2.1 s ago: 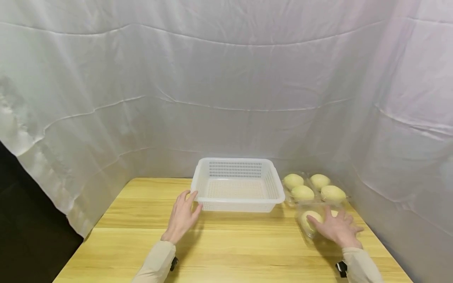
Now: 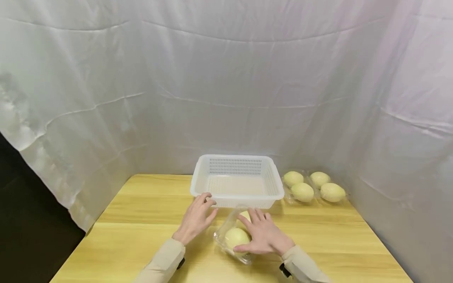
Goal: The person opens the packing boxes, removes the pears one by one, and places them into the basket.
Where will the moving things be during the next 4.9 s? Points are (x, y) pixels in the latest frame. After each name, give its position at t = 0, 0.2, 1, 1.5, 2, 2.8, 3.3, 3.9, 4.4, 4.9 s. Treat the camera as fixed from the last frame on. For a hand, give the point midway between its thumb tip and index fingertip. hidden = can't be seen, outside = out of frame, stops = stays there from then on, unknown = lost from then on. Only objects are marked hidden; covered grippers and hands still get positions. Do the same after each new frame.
yellow pear: (245, 219) (241, 219) (237, 218) stops
left hand: (218, 208) (219, 211) (227, 223) (226, 222) (227, 236) (225, 248) (223, 246) (224, 236) (223, 217) (223, 211)
right hand: (237, 230) (236, 232) (239, 234) (230, 236) (226, 238) stops

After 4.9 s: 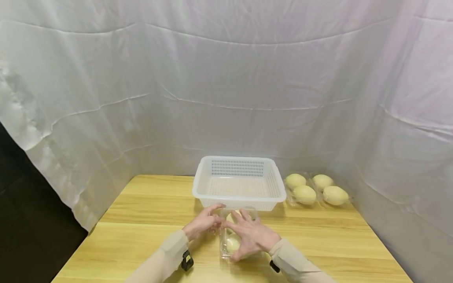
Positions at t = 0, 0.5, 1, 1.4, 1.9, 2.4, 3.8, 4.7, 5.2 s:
clear plastic clamshell box: (239, 234) (237, 234) (236, 234) (236, 233) (238, 232) (244, 231) (258, 232) stops
right hand: (226, 241) (225, 241) (223, 239) (230, 236) (241, 220) (260, 213) (290, 226) (287, 215) (281, 193)

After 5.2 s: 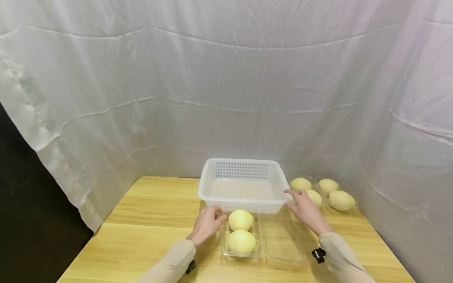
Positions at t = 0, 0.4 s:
left hand: (226, 216) (234, 222)

